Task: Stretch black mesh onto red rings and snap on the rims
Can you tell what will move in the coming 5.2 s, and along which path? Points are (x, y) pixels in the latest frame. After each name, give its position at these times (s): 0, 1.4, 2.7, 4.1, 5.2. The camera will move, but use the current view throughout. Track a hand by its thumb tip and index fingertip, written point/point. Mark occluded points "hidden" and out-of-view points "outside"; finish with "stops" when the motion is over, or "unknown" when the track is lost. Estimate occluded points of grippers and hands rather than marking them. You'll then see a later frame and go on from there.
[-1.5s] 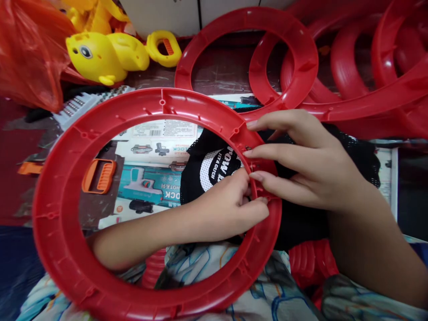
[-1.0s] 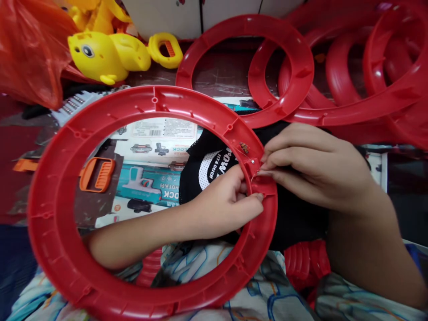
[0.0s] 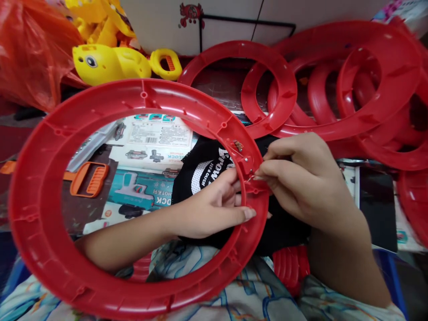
red plastic ring: (139, 198) (106, 207) (70, 208) (232, 180) (243, 188)
black mesh with white Throw Ball print: (244, 192) (244, 192) (244, 192) outside hidden
left hand: (261, 213)/(263, 177) (255, 181)/(232, 141) (139, 95)/(133, 77) (289, 118)/(285, 118) (221, 197)/(220, 192)
right hand: (261, 168)/(257, 174) (256, 172)/(246, 158) (232, 229)/(235, 197) unknown

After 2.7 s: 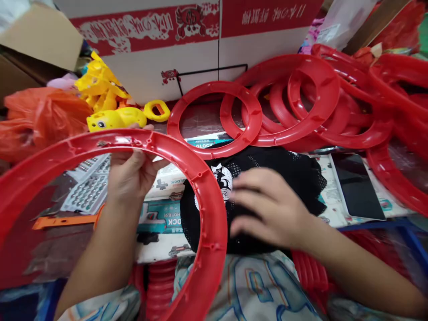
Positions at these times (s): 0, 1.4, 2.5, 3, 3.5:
red plastic ring: (104, 236) (227, 189) (236, 193) stops
black mesh with white Throw Ball print: (244, 196) (406, 158) hidden hidden (296, 255)
left hand: (143, 144)/(136, 132) (256, 130)/(253, 130) (218, 204)/(218, 201) (239, 229)/(249, 205) (276, 260)/(283, 240)
right hand: (228, 225)/(226, 200) outside/(416, 107) unknown

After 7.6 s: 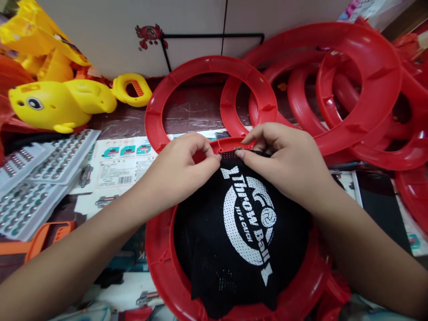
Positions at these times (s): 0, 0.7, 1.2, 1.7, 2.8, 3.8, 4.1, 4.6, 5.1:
red plastic ring: (238, 236) (239, 235) (239, 237) (240, 237) (243, 238) (245, 241) (244, 241) stops
left hand: (218, 157)/(210, 164) (213, 159)/(209, 161) (212, 157)/(208, 161) (212, 158)/(208, 162) (208, 159)/(208, 161) (235, 153)/(238, 154) (241, 155)/(241, 155) (241, 151)/(236, 153) (241, 150)/(235, 152)
right hand: (241, 151)/(242, 150) (248, 150)/(236, 151) (250, 152)/(238, 152) (247, 153)/(240, 156) (246, 159)/(238, 153) (250, 172)/(253, 163) (264, 157)/(262, 160) (264, 158)/(249, 156) (262, 157)/(247, 154)

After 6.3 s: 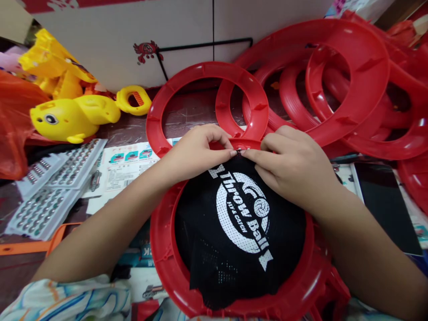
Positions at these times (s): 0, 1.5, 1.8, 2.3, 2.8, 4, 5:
black mesh with white Throw Ball print: (243, 223) (236, 223) (236, 222) (237, 223) (236, 223) (229, 223) (229, 222)
right hand: (250, 158)/(245, 154) (256, 163)/(244, 163) (256, 160)/(243, 157) (258, 159)/(244, 154) (259, 160)/(244, 158) (257, 160)/(240, 157) (257, 161)/(244, 160)

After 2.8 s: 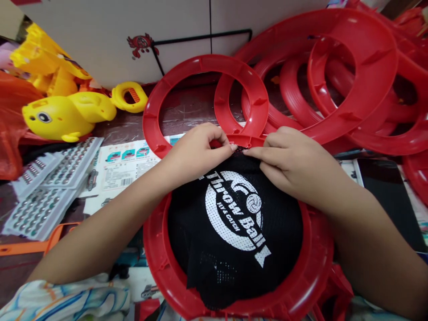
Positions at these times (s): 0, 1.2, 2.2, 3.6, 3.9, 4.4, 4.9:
red plastic ring: (238, 230) (234, 231) (235, 230) (219, 230) (219, 229) (213, 226) (209, 226)
black mesh with white Throw Ball print: (235, 221) (228, 221) (228, 220) (215, 219) (215, 219) (205, 217) (188, 219)
left hand: (235, 145)/(225, 152) (231, 146)/(230, 149) (230, 146)/(228, 146) (226, 146)/(221, 149) (224, 148)/(220, 151) (206, 137)/(208, 129) (159, 119)/(168, 112)
right hand: (258, 156)/(244, 154) (257, 155)/(239, 153) (257, 157)/(243, 156) (249, 156)/(236, 153) (248, 158)/(235, 155) (235, 168)/(233, 149) (221, 131)/(193, 120)

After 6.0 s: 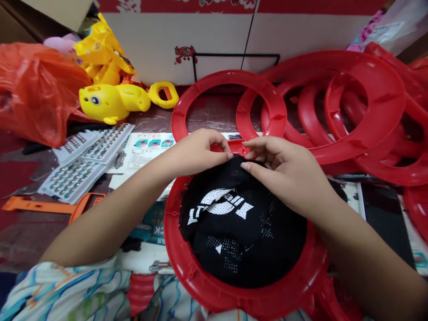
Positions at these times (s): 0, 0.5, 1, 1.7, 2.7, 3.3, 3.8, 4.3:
red plastic ring: (245, 228) (237, 224) (236, 221) (241, 226) (238, 230) (238, 231) (238, 232) (228, 228)
black mesh with white Throw Ball print: (231, 214) (231, 213) (231, 211) (235, 214) (231, 216) (230, 215) (231, 216) (218, 213)
left hand: (231, 155)/(228, 157) (231, 152)/(228, 157) (230, 150)/(226, 157) (229, 150)/(229, 153) (242, 156)/(236, 159) (238, 155)/(231, 161) (234, 156)/(231, 152) (211, 148)/(223, 146)
right hand: (245, 162)/(239, 144) (259, 163)/(242, 163) (258, 159)/(241, 156) (259, 158)/(246, 156) (260, 155)/(254, 140) (258, 153)/(252, 141) (264, 157)/(260, 149) (239, 178)/(252, 174)

